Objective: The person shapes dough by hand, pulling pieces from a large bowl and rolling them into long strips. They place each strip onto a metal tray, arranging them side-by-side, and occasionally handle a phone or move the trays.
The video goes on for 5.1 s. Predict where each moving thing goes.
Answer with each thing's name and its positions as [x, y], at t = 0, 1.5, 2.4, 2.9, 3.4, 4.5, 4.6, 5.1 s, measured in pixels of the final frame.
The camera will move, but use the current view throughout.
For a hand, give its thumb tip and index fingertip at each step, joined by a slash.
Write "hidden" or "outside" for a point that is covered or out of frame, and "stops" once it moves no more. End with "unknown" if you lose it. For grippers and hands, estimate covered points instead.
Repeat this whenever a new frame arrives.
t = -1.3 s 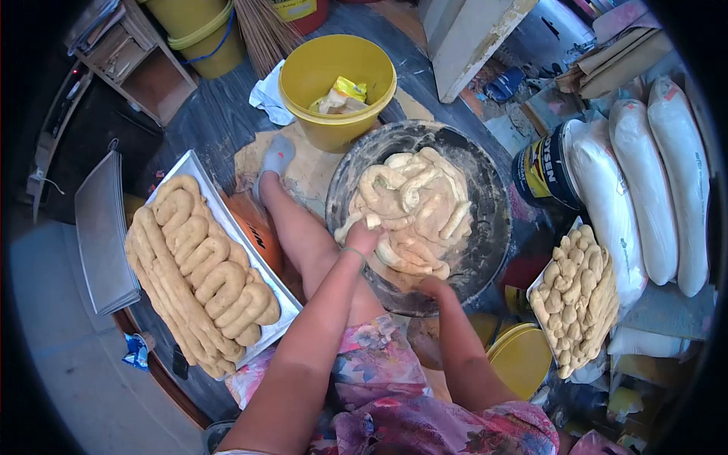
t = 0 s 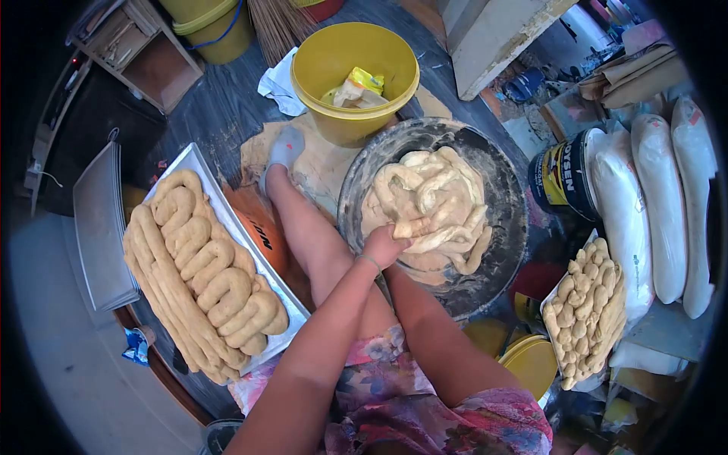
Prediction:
long dough rope: [419, 231] [392, 242] [408, 235] [394, 229] [425, 263] [473, 296] [479, 304] [504, 331]
left hand: [411, 243]/[403, 235] [384, 217]/[370, 209] [393, 221]/[379, 212] [398, 229]/[386, 219] [404, 264]/[406, 245] [466, 304]/[476, 289] [467, 309]/[473, 295] [492, 343]/[513, 317]
right hand: [369, 253]/[374, 251] [407, 265]/[415, 254] [472, 233]/[473, 223] [405, 256]/[408, 240] [398, 297]/[407, 285] [459, 310]/[464, 278] [473, 319]/[478, 297] [493, 342]/[510, 304]

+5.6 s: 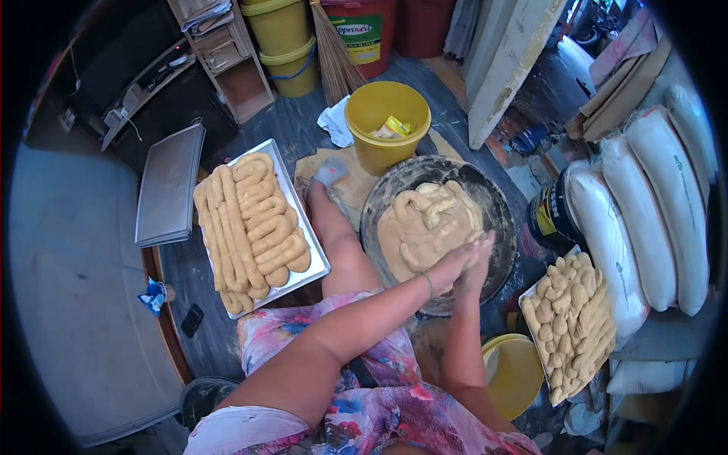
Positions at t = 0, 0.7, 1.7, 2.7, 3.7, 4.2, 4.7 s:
long dough rope: [470, 255] [466, 256] [457, 230] [545, 161] [493, 175] [385, 157] [412, 240]
left hand: [472, 238]/[480, 241] [483, 274]/[469, 249] [542, 121]/[535, 150] [575, 188]/[557, 135] [489, 177]/[505, 183] [334, 155]/[406, 145] [367, 259]/[394, 263]
right hand: [476, 245]/[479, 233] [480, 238]/[503, 231] [416, 269]/[424, 263] [468, 223]/[494, 193] [477, 236]/[475, 232] [439, 262]/[446, 261] [444, 288]/[452, 281]

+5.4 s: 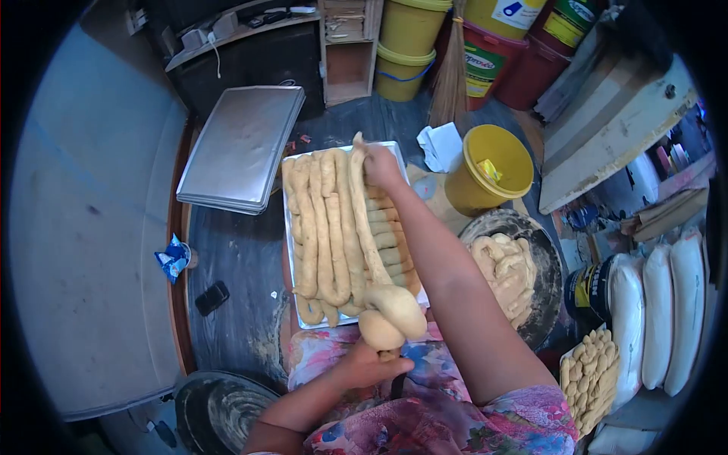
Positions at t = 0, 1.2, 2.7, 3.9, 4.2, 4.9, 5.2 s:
long dough rope: [373, 256] [387, 216] [380, 233] [373, 238] stops
left hand: [415, 366]/[415, 324] [410, 173]/[374, 179] [377, 152]/[377, 146] [385, 189]/[388, 173] [392, 206]/[393, 185] [526, 293]/[523, 276] [512, 273]/[507, 259]
right hand: [369, 159]/[359, 145] [396, 262]/[390, 245] [401, 166]/[402, 166] [380, 242]/[395, 217] [366, 262]/[379, 230] [482, 292]/[489, 284] [480, 291]/[483, 285]

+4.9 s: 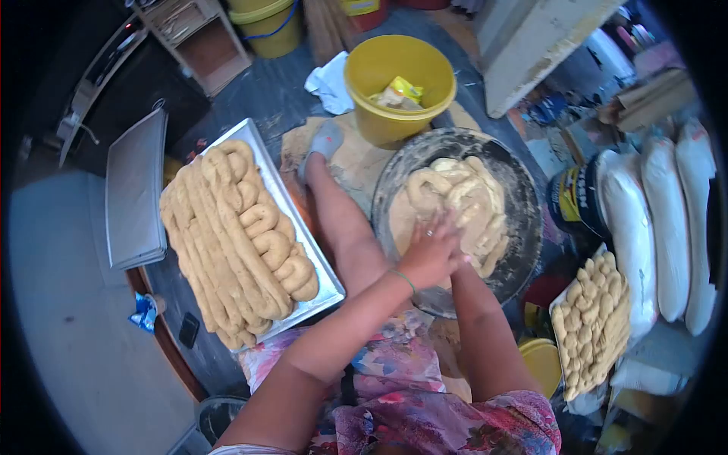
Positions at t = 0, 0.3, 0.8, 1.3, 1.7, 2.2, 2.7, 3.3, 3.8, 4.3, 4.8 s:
short dough strip: hidden [436, 228] [446, 258] [485, 263] [475, 249] [272, 230] [275, 253] [258, 240] stops
left hand: [464, 257]/[459, 229] [433, 235]/[427, 213] [433, 225]/[447, 231] [497, 279]/[490, 275] [488, 249]/[485, 242] [265, 202]/[241, 191] [270, 236]/[254, 208] [459, 243]/[448, 206] [452, 247]/[433, 227] [445, 246]/[425, 230] [431, 231]/[412, 220]
right hand: [435, 238]/[442, 225] [432, 238]/[434, 228] [459, 258]/[460, 239] [506, 245]/[519, 236] [487, 278]/[482, 272] [278, 270]/[280, 243] [289, 287]/[286, 265] [460, 246]/[465, 239] [476, 239]/[484, 239] [478, 224]/[475, 230] [460, 230]/[455, 223]

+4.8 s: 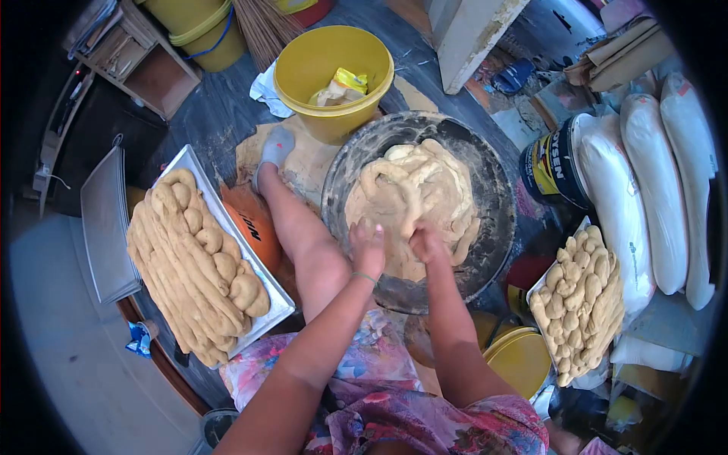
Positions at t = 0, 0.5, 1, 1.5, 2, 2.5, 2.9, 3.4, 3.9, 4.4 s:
short dough strip: [409, 210] [402, 226] [395, 243] [386, 260] [450, 254] [326, 285] [203, 307] [186, 335] [196, 320] [196, 320]
left hand: [381, 229]/[361, 219] [370, 225]/[357, 219] [371, 225]/[358, 219] [381, 234]/[387, 245] [459, 249]/[449, 230] [262, 300]/[264, 298] [174, 333]/[165, 332] [220, 321]/[186, 298] [395, 249]/[385, 230] [376, 213]/[369, 206]
right hand: [416, 222]/[410, 215] [351, 260]/[352, 237] [361, 252]/[372, 237] [390, 247]/[384, 243] [420, 275]/[431, 259] [363, 308]/[362, 283] [211, 327]/[196, 312] [273, 299]/[271, 271] [424, 242]/[431, 234] [409, 180]/[421, 177]

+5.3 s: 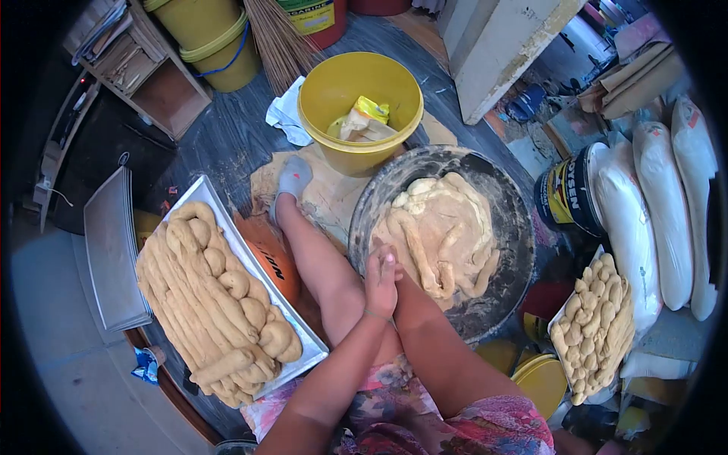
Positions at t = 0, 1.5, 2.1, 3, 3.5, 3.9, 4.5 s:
curved dough strip: [415, 245] [420, 293] [421, 280] [426, 283] [462, 276] [451, 284] [441, 295]
left hand: [389, 255]/[389, 246] [392, 258]/[399, 254] [393, 256]/[401, 255] [400, 258]/[407, 258] [400, 261]/[405, 260] [399, 260]/[405, 260] [380, 264]/[389, 263]
right hand: [370, 262]/[373, 264] [400, 278]/[400, 273] [408, 311]/[408, 301] [409, 251]/[411, 248] [480, 271]/[479, 263] [416, 275]/[415, 266] [388, 294]/[395, 292]

